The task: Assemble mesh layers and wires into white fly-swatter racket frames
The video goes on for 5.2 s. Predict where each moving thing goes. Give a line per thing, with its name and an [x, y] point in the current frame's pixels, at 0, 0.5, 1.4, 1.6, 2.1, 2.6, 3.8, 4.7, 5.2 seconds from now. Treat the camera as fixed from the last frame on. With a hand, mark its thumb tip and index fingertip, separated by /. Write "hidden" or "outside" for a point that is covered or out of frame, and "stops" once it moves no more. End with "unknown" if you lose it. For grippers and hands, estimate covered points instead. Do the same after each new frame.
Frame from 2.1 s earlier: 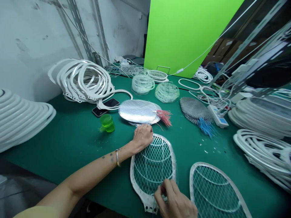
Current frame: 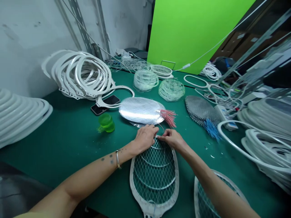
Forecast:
white racket frame half with mesh: [155, 172] [154, 173] [154, 180] [155, 180] [154, 178] [166, 201] stops
silver mesh sheet with red wire: hidden hidden hidden hidden hidden hidden [144, 107] [168, 187] [168, 187]
left hand: [152, 135]/[155, 137] [155, 139]/[155, 139] [140, 206]/[146, 207] [142, 209]/[145, 207] [131, 217]/[147, 206] [142, 190]/[150, 165] [143, 111]/[145, 101] [146, 184]/[167, 188] [170, 177]/[172, 159]
right hand: [158, 137]/[164, 138] [167, 145]/[172, 148] outside outside [152, 203]/[160, 205] [158, 214]/[166, 215] [155, 96]/[161, 100] outside/[174, 201] [171, 217]/[171, 207]

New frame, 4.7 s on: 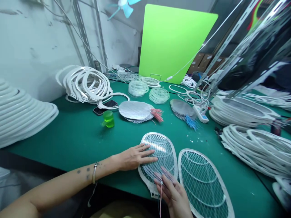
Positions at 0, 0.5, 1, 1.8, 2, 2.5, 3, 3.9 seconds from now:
silver mesh sheet with red wire: [158, 159] [158, 159] [156, 152] [153, 150] stops
left hand: [142, 161]/[157, 159] [159, 150]/[161, 141] [162, 148]/[161, 135] [162, 148]/[160, 135] [159, 149]/[160, 135] [160, 148]/[161, 136] [146, 148]/[153, 137] [146, 195]/[149, 194]
right hand: [163, 172]/[163, 170] [160, 173]/[162, 174] [155, 162]/[154, 161] [165, 173]/[164, 174] [151, 162]/[155, 143] [153, 159]/[160, 139] [145, 169]/[147, 146] [147, 176]/[146, 147]

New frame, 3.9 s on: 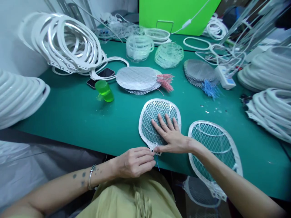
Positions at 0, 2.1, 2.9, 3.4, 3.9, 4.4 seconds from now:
white racket frame half with ribbed mesh: [215, 155] [204, 127] [162, 122] [161, 124] stops
left hand: [152, 166]/[155, 164] [183, 116]/[180, 102] [145, 105]/[145, 106] [144, 106]/[145, 109] [144, 106]/[142, 110] [144, 106]/[141, 110]
right hand: [154, 148]/[152, 121] [200, 159]/[204, 140] [185, 120]/[183, 120] [184, 123]/[183, 124] [183, 124]/[182, 127] [181, 125]/[181, 128]

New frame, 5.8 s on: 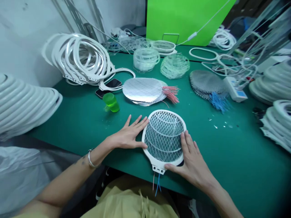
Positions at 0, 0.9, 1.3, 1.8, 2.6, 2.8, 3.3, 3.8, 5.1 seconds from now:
small green bottle: [111, 103] [149, 146] [150, 149] [160, 151] [143, 146] [136, 135] [142, 117] [155, 103] [199, 148]
left hand: [148, 148]/[151, 119] [153, 156]/[158, 135] [157, 165]/[163, 144] [164, 170]/[171, 148] [149, 155]/[150, 137] [146, 147]/[144, 128] [151, 125]/[148, 108] [162, 109]/[160, 93] [202, 164]/[215, 143]

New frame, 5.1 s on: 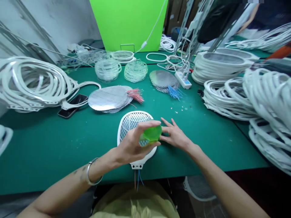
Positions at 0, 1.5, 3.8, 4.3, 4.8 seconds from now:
small green bottle: [151, 133] [162, 129] [86, 120] stops
left hand: [158, 145]/[158, 125] [165, 134]/[170, 119] outside [13, 64]/[9, 64] [131, 155]/[140, 134]
right hand: [157, 136]/[151, 127] [162, 140]/[175, 122] unknown

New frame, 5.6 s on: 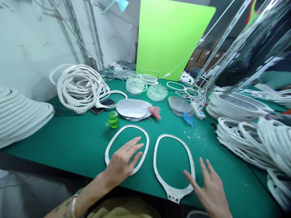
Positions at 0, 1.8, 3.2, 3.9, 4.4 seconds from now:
wire mesh sheet with blue wire: hidden [183, 102] [175, 154] [173, 154] [168, 153]
left hand: [140, 155]/[145, 145] [159, 138]/[161, 132] [162, 141]/[156, 135] [154, 132]/[155, 132] [154, 132]/[154, 132]
right hand: [185, 170]/[199, 158] [194, 93]/[193, 94] [184, 167]/[186, 157] [173, 171]/[156, 153] [168, 167]/[153, 151]

